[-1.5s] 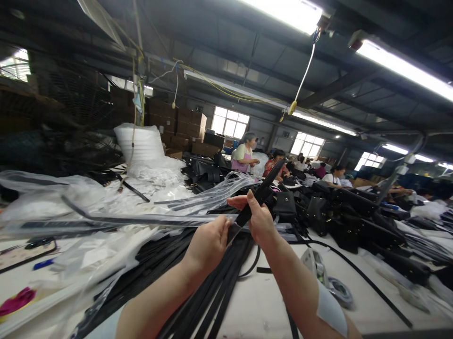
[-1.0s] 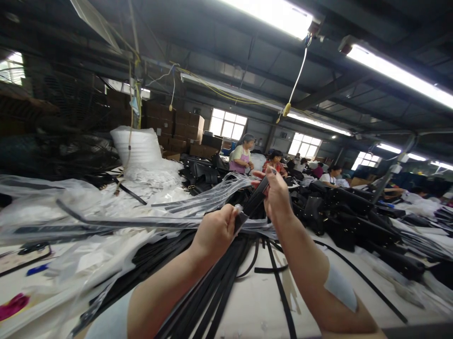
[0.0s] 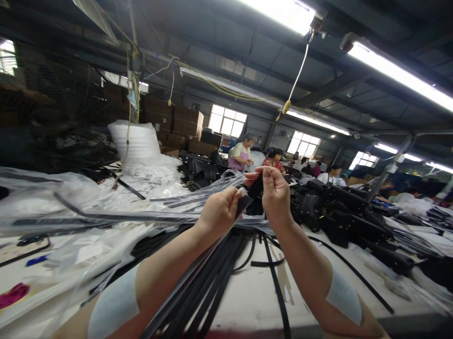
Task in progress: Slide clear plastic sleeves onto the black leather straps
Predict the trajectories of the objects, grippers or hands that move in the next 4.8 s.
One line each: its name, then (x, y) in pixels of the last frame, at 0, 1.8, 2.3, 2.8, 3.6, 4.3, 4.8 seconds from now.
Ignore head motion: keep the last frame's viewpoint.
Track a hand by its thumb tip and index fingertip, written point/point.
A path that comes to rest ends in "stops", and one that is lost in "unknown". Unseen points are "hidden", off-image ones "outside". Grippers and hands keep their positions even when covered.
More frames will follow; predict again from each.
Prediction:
black leather strap: (237, 215) (209, 206) (188, 219) stops
clear plastic sleeve: (202, 261) (209, 206) (188, 219) stops
clear plastic sleeve: hidden hidden hidden hidden (120, 265) (133, 289) outside
left hand: (241, 193)/(241, 206) (46, 196)/(50, 193) (147, 288)/(146, 268) (141, 297)/(146, 276) (141, 290)/(142, 272) (140, 263)/(140, 278) unknown
right hand: (266, 168)/(257, 171) (293, 200)/(288, 199) (213, 220)/(213, 223) outside (116, 267)/(126, 260) (108, 338)/outside (171, 253)/(166, 250)

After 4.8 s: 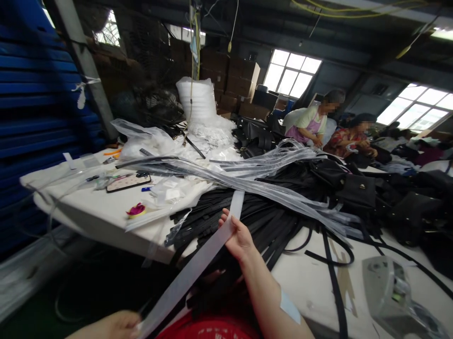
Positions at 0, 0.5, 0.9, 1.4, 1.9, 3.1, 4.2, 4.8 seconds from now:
clear plastic sleeve: (190, 273) (180, 300) (221, 282) (210, 289) (212, 292) (227, 276) (235, 277) (238, 293)
right hand: (230, 216)/(226, 211) (228, 228)/(221, 229) (228, 265)/(217, 277) (237, 272)/(237, 260) (246, 263)/(248, 269) (252, 263)/(256, 269) (255, 264)/(253, 253) (246, 265)/(250, 271)

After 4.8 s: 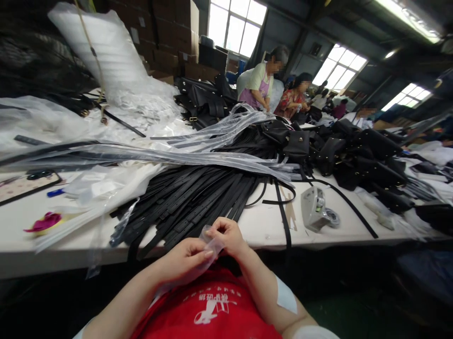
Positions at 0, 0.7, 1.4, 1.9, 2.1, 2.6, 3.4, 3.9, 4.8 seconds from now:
clear plastic sleeve: (202, 256) (179, 256) (169, 259) (163, 272) (168, 278) (180, 273) (168, 270) (173, 264) (180, 267)
black leather strap: hidden (224, 231) (218, 237) (249, 214) (249, 215) (232, 224) (249, 229) (248, 226) (217, 227)
left hand: (215, 253)/(211, 265) (199, 240)/(199, 248) (192, 239)/(195, 244) (182, 265)/(175, 278) (184, 277)/(175, 291) (197, 267)/(191, 280) (194, 263)/(192, 267) (197, 263)/(195, 267) (205, 236)/(207, 225)
right hand: (207, 231)/(212, 234) (231, 210)/(234, 217) (221, 220)/(217, 219) (234, 218)/(226, 218) (236, 215)/(228, 214) (213, 227)/(206, 229) (284, 198)/(264, 215) (270, 199)/(251, 215) (219, 222)/(214, 220)

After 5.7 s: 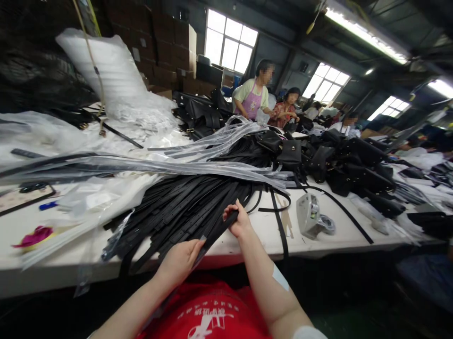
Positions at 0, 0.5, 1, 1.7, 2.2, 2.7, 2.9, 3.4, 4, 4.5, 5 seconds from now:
clear plastic sleeve: (180, 273) (182, 276) (179, 272) (174, 280) (172, 285) (171, 288) (174, 289) (178, 285) (180, 283) (177, 283) (189, 264)
black leather strap: (221, 227) (204, 246) (203, 237) (201, 243) (205, 238) (207, 237) (202, 245) (207, 240) (211, 236) (216, 229) (227, 210)
left hand: (204, 242)/(203, 256) (199, 245)/(199, 264) (196, 238)/(196, 257) (201, 231)/(201, 253) (200, 233)/(200, 254) (200, 234)/(198, 255) (201, 234)/(201, 255) (203, 234)/(203, 252) (204, 232)/(204, 251) (210, 229)/(208, 246) (219, 203)/(217, 225)
right hand: (235, 198)/(234, 213) (214, 219)/(209, 239) (217, 210)/(211, 229) (207, 215)/(191, 224) (216, 208)/(214, 227) (225, 201)/(223, 219) (207, 217)/(204, 237) (217, 211)/(214, 230) (222, 208)/(218, 226) (235, 196)/(231, 213) (249, 174)/(241, 192)

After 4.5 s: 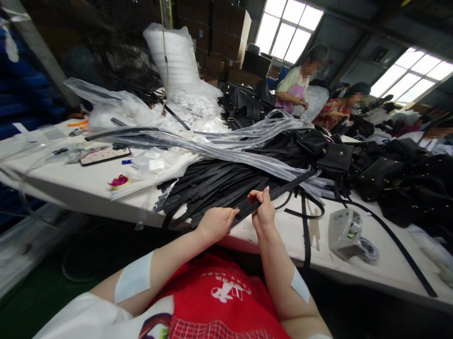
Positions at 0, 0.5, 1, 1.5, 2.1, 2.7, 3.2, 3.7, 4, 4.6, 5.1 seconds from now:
clear plastic sleeve: (205, 245) (217, 231) (238, 195) (249, 193) (246, 190) (231, 201) (275, 203) (250, 144) (215, 148) stops
black leather strap: (244, 212) (257, 197) (284, 157) (296, 154) (267, 176) (239, 195) (275, 203) (250, 144) (215, 148) stops
left hand: (237, 210)/(233, 225) (253, 188)/(246, 208) (303, 131)/(288, 163) (331, 122)/(307, 157) (350, 98)/(323, 142) (324, 95)/(306, 136) unknown
right hand: (267, 186)/(260, 202) (290, 167)/(276, 184) (343, 97)/(296, 122) outside (381, 75)/(336, 94) (243, 184)/(243, 197) (434, 147)/(420, 146) (344, 159)/(338, 153) (277, 156)/(274, 158) (105, 200)/(108, 184) (158, 166)/(164, 170)

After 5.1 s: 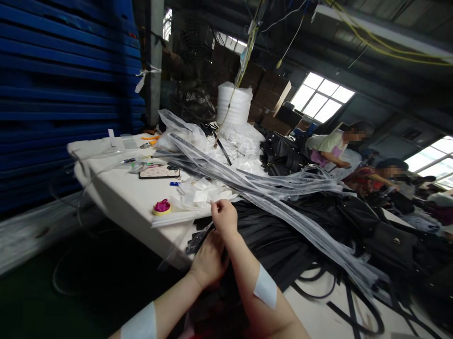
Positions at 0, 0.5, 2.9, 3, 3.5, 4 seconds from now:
clear plastic sleeve: (211, 204) (219, 211) (219, 309) (221, 320) outside outside
right hand: (209, 203)/(210, 206) (223, 208)/(221, 214) (268, 248)/(256, 246) (270, 258)/(255, 258) (278, 322)/outside (263, 296)/(252, 306)

